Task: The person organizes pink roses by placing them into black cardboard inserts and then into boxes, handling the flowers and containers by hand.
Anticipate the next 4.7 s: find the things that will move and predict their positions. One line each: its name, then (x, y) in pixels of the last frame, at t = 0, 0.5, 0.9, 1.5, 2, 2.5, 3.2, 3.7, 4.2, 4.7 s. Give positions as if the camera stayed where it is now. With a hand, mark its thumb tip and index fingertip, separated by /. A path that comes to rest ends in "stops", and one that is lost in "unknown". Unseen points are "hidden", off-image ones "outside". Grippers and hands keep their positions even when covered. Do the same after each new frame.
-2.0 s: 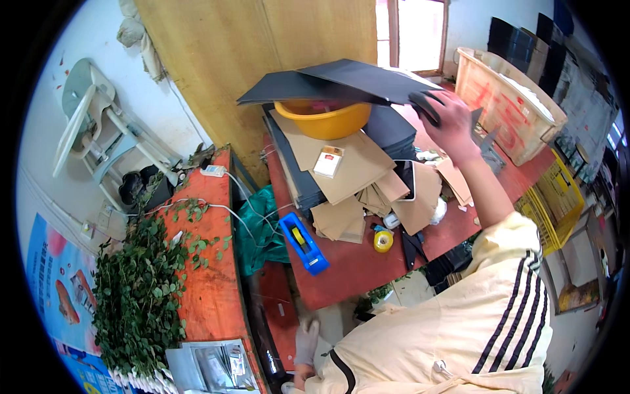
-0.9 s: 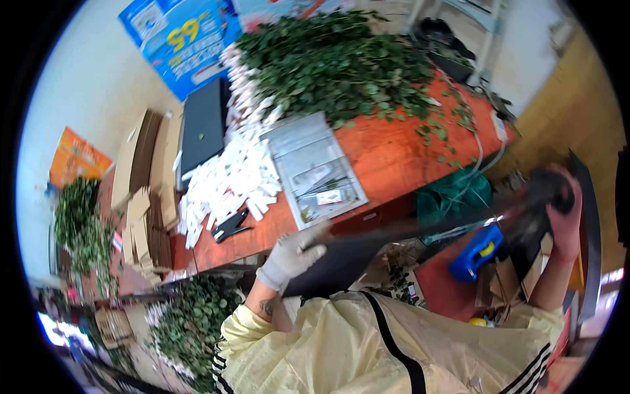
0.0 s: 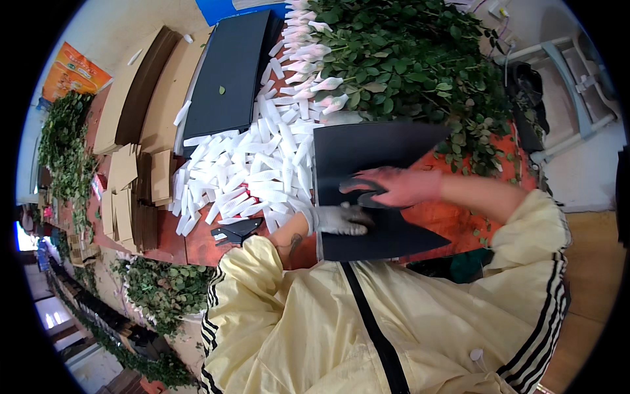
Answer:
black corrugated wrapping sheet: (372, 192) (372, 217) (373, 204) (369, 220) (375, 218) (369, 219) (370, 208) (366, 204) (365, 209) (364, 210)
small brown cardboard insert: hidden hidden (114, 221) (332, 199) (348, 198) (344, 210) (341, 196) (339, 193) (338, 196) (335, 197)
left hand: (364, 232)/(371, 222) (224, 204)/(213, 192) (139, 218)/(112, 223) (270, 217)/(301, 182) (318, 243)/(330, 228) (323, 242)/(328, 232) (320, 223)/(327, 211) (325, 220)/(337, 196) (319, 169)/(304, 171) (307, 190)/(303, 188)
right hand: (368, 211)/(350, 191) (348, 214)/(339, 193) (355, 210)/(345, 190) (364, 208)/(349, 156) (356, 194)/(358, 200) (355, 192)/(361, 192) (355, 188)/(363, 195) (353, 188)/(358, 184) stops

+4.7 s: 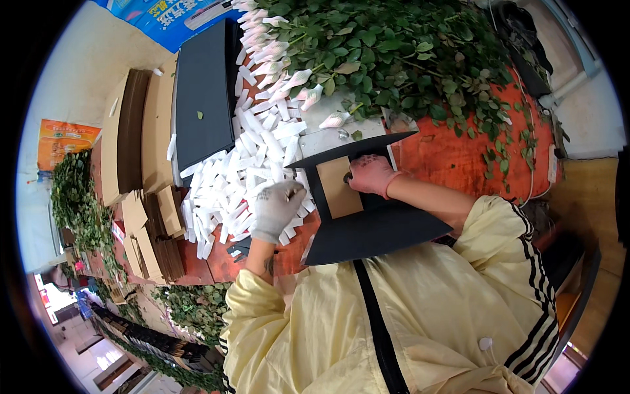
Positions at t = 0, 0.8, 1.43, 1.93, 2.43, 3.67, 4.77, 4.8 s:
small bunch of pink roses: hidden (357, 61) (382, 27) (404, 17) hidden hidden hidden hidden
left hand: (304, 190)/(300, 188) (320, 236)/(329, 215) (326, 108)/(315, 89) (283, 48)/(303, 60) (290, 48)/(272, 23) outside outside outside
right hand: (352, 177)/(358, 170) (333, 72)/(331, 66) (363, 43)/(348, 32) (381, 24)/(375, 10) unknown

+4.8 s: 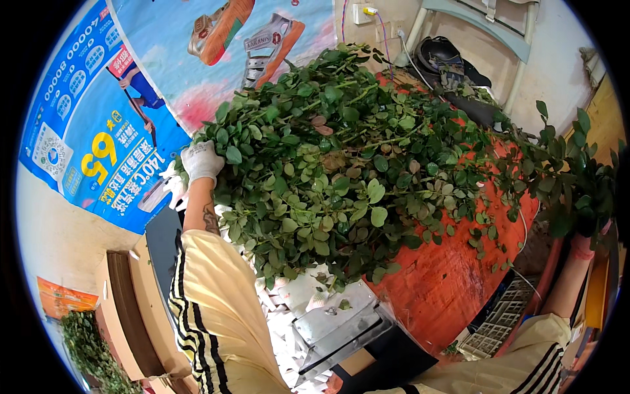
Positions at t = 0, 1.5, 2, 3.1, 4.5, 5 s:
small bunch of pink roses: hidden (333, 240) hidden (396, 308) (389, 320) (388, 318)
left hand: (217, 157)/(211, 149) (230, 271)/(254, 256) outside/(227, 384) (325, 383)/(317, 370) (333, 364)/(327, 354) (341, 356)/(332, 351)

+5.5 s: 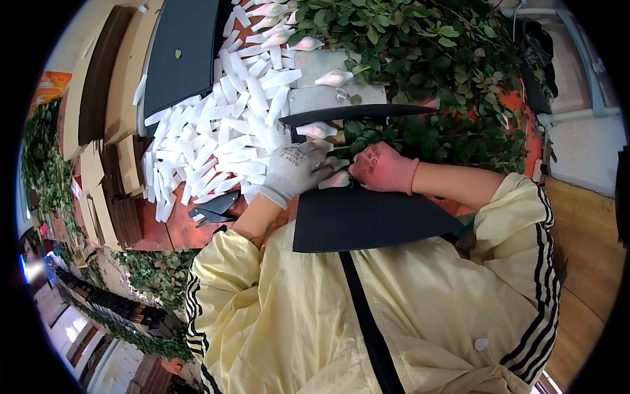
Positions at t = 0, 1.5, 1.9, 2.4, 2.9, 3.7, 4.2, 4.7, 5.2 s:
white mesh bud sleeve: (336, 180) (326, 180) (312, 180) hidden hidden hidden hidden hidden hidden
left hand: (326, 168)/(324, 156) (309, 188)/(307, 177) (281, 189)/(280, 179) (318, 192)/(324, 180) (312, 178)/(315, 163) (248, 173)/(242, 161) (326, 188)/(329, 178) (327, 191)/(332, 182) (289, 159)/(290, 152)
right hand: (363, 181)/(364, 173) (349, 187)/(349, 172) (347, 182)/(346, 169) (351, 177)/(343, 160) (352, 168)/(340, 157) (343, 162)/(337, 159) (347, 157)/(340, 143) (348, 157)/(334, 145) (343, 150)/(338, 146)

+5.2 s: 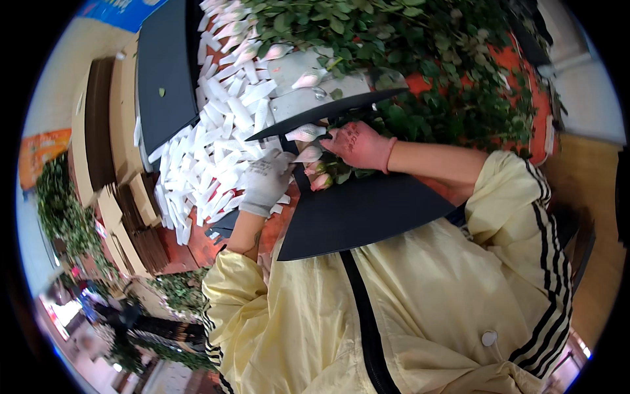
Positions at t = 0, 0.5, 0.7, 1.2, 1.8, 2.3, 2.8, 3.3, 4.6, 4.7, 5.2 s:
large tied bundle of pink roses: (189, 292) (189, 292) (189, 292) (189, 292) (189, 292) (189, 292) (189, 292) (189, 292) (189, 292) (189, 292) (196, 279)
left hand: (285, 166)/(286, 158) (316, 187)/(323, 174) (317, 188)/(323, 171) (325, 178)/(323, 162) (297, 150)/(292, 138) (294, 150)/(288, 148) (271, 170)/(274, 155) (319, 168)/(318, 151) (348, 330)/(351, 326) (344, 333)/(348, 329) (315, 354)/(319, 351)
right hand: (336, 147)/(330, 143) (335, 148)/(329, 143) (338, 148)/(330, 144) (339, 139)/(324, 123) (342, 135)/(325, 126) (339, 133)/(325, 122) (334, 133)/(320, 124) (350, 125)/(332, 110) (213, 313)/(216, 315) (204, 305)/(207, 307) (196, 283)/(199, 282)

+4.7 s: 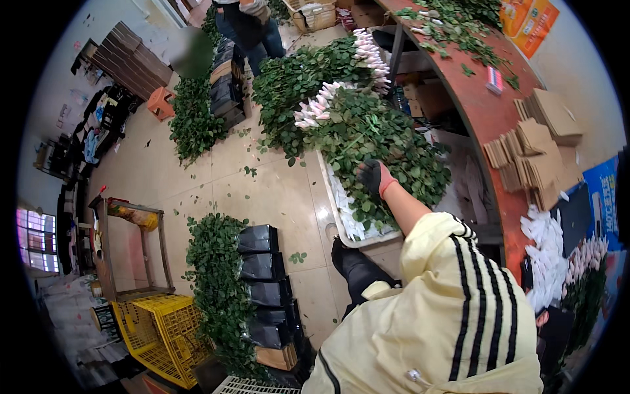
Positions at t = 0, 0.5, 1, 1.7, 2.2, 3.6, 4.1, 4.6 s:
large tied bundle of pink roses: (374, 150) (366, 141) (368, 139) (359, 136) (356, 160) (321, 151) (292, 150) (327, 128)
left hand: (312, 343)/(312, 343) (270, 307)/(270, 309) (256, 284)/(255, 285) (255, 292)/(255, 290) (303, 238)/(307, 238) (277, 232)/(285, 238) (271, 237)/(280, 243) (291, 214)/(302, 218)
right hand: (368, 160)/(368, 165) (360, 138)/(361, 142) (356, 136)/(355, 137) (389, 108)/(392, 111) (370, 146)/(375, 148) (267, 189)/(273, 184) (283, 187)/(288, 181) (321, 157)/(323, 153)

